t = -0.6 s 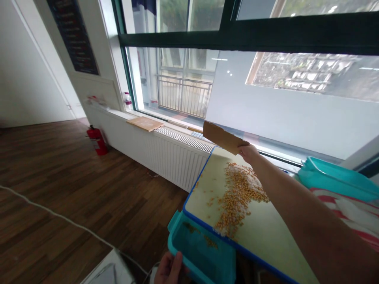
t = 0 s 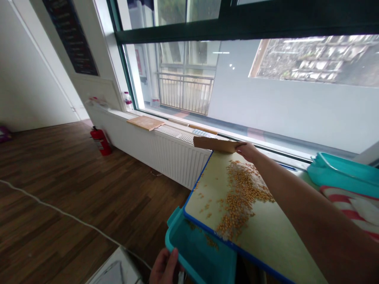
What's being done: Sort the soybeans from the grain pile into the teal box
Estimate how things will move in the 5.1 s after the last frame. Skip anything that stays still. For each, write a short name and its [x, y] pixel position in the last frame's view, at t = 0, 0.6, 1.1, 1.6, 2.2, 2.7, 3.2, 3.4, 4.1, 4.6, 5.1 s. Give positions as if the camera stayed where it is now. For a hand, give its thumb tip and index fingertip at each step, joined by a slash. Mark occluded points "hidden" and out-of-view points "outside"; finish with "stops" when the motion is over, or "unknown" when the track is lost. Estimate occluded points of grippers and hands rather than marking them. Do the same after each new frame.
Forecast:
brown cardboard strip: [216, 145] [212, 150] [212, 152] [211, 159] [210, 170] [212, 180] [216, 190] [218, 196] [222, 217] [225, 230] [223, 238]
teal plastic box: [205, 256] [207, 258] [206, 257] [209, 258] [215, 271] [211, 265] [209, 263] [211, 265] [220, 277] [222, 283] outside
pile of soybeans and grain: [242, 195] [242, 195] [242, 195] [242, 195] [241, 195] [240, 199] [240, 201] [241, 203] [244, 206] [247, 204] [250, 205]

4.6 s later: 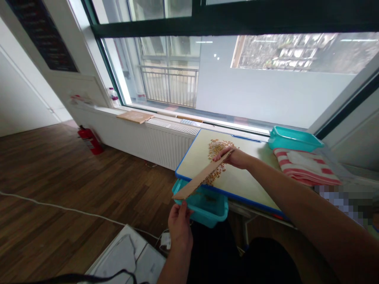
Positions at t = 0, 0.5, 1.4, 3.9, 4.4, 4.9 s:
brown cardboard strip: [203, 176] [201, 179] [203, 184] [195, 121] [193, 131] [191, 138]
left hand: [185, 202]/[184, 208] [188, 205]/[188, 213] [192, 208]/[191, 216] [189, 203]/[190, 211] [189, 203]/[190, 212] [192, 204]/[192, 214]
right hand: [220, 161]/[219, 159] [220, 164]/[220, 162] [224, 169]/[222, 166] [213, 130]/[214, 126] unknown

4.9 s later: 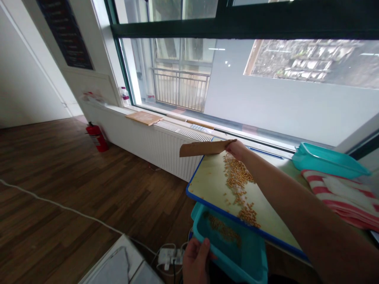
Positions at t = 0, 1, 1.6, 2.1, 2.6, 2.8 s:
brown cardboard strip: [205, 148] hidden [214, 178] [221, 193] [227, 207] [230, 218]
teal plastic box: [229, 241] [224, 242] [222, 243] [229, 249] [243, 259] [245, 261]
pile of soybeans and grain: [238, 180] hidden [243, 187] [246, 189] [254, 189] [259, 188]
left hand: [208, 240]/[206, 251] [201, 237]/[200, 247] [199, 236]/[196, 246] [206, 241]/[203, 250] [219, 251]/[215, 261] [222, 254]/[217, 261]

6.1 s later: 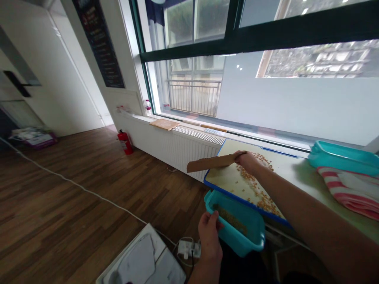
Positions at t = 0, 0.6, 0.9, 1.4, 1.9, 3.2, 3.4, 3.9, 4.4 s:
brown cardboard strip: hidden [217, 169] [221, 173] [229, 182] [235, 192] [243, 209] [265, 196] [342, 231] hidden
teal plastic box: [235, 222] [223, 216] [228, 220] [231, 221] [240, 225] [255, 235] [253, 235] [248, 229] [238, 225]
pile of soybeans and grain: hidden [256, 175] [256, 175] [255, 175] [258, 174] [264, 174] stops
left hand: [216, 211]/[214, 221] [207, 208]/[204, 216] [210, 209]/[208, 218] [213, 210]/[211, 218] [223, 217]/[220, 224] [237, 226]/[231, 230] [234, 224]/[230, 231] [231, 221]/[226, 225] [222, 214]/[217, 218]

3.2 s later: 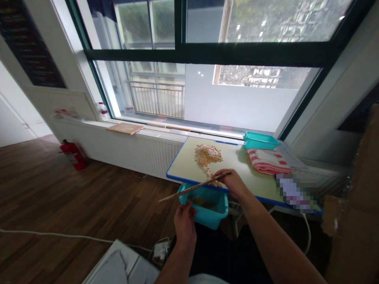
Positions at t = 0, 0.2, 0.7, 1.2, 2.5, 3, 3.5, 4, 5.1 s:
brown cardboard strip: [194, 187] [207, 173] [247, 183] hidden [182, 150] [181, 150] [174, 158] [177, 163] [187, 183]
teal plastic box: [204, 204] [202, 204] [199, 202] [193, 202] [180, 197] [184, 197] [182, 197] [175, 195] [194, 201]
pile of soybeans and grain: [208, 158] [207, 158] [207, 158] [207, 158] [207, 158] [207, 158] [201, 162] [203, 163] [206, 158]
left hand: [191, 202]/[187, 207] [188, 201]/[187, 208] [186, 200]/[184, 205] [180, 197]/[177, 202] [166, 194]/[164, 200] [171, 194]/[168, 200] [166, 191]/[164, 198] [160, 191]/[157, 196] [180, 198]/[177, 204]
right hand: [217, 178]/[213, 177] [230, 177]/[229, 172] [274, 201]/[271, 192] unknown

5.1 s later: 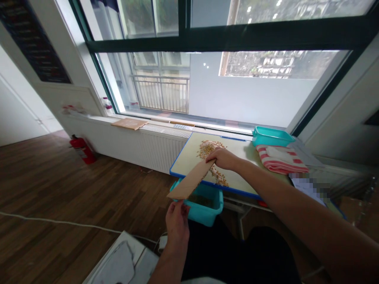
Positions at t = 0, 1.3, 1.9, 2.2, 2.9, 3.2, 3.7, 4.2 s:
brown cardboard strip: [191, 181] [201, 198] [205, 199] [204, 195] [281, 179] [267, 179] [250, 180] [243, 181]
teal plastic box: [198, 201] [217, 208] [219, 209] [221, 209] [219, 209] [218, 208] [225, 208] [222, 203]
left hand: [183, 198]/[180, 204] [204, 206]/[200, 207] [207, 208]/[203, 211] [208, 208]/[204, 213] [206, 208]/[204, 214] [205, 207]/[202, 213] [210, 204]/[207, 209] [207, 202]/[206, 207]
right hand: [217, 161]/[205, 164] [232, 172]/[219, 176] [236, 178]/[223, 182] [238, 175]/[225, 177] [308, 200]/[317, 191] [280, 192]/[283, 187] [257, 200]/[256, 190] [251, 201]/[248, 192]

